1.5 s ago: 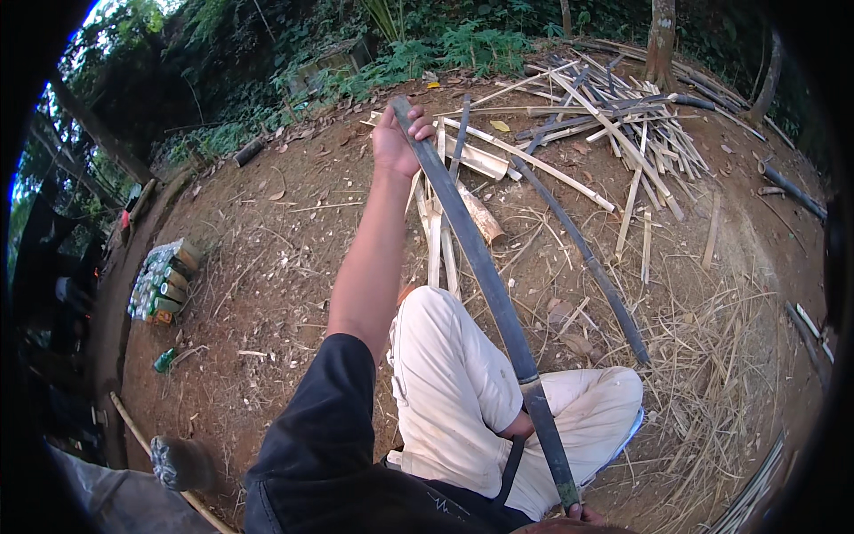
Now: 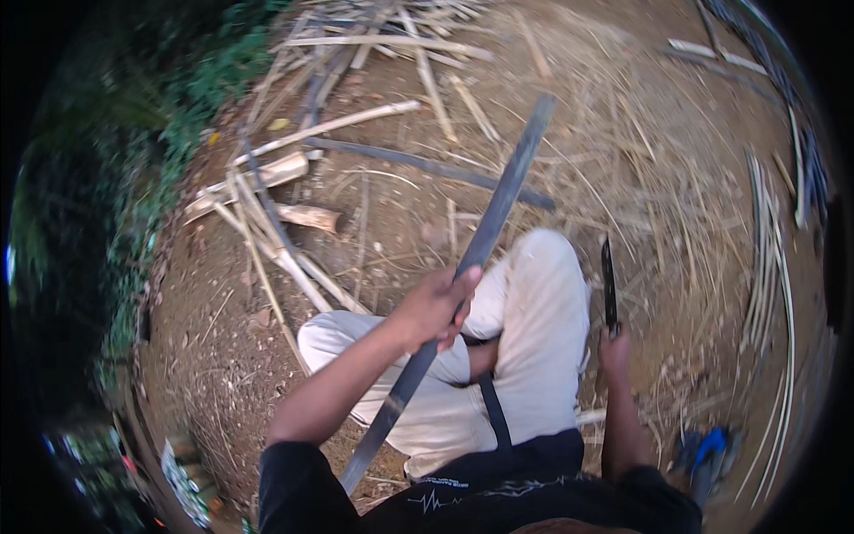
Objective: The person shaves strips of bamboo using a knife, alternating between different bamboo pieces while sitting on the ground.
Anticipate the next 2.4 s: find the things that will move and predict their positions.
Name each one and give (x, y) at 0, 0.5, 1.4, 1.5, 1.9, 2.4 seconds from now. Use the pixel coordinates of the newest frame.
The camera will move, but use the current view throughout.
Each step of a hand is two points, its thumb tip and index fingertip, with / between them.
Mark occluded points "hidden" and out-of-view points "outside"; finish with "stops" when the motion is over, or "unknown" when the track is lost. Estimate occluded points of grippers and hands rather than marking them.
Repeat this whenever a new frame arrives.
long dark bamboo strip: (454, 296) (510, 398) stops
large dark-bladed knife: (610, 291) (557, 348) (559, 346) (572, 329) (582, 311) (570, 318)
left hand: (479, 268)/(463, 304) (519, 395)/(507, 416) (521, 401)/(506, 423) (521, 400)/(506, 422) (513, 409)/(497, 429) (515, 410)/(498, 429)
right hand: (606, 327)/(616, 322) (583, 401)/(589, 370) (581, 398)/(580, 365) (583, 392)/(586, 357) (586, 372)/(594, 335) (596, 358)/(599, 327)

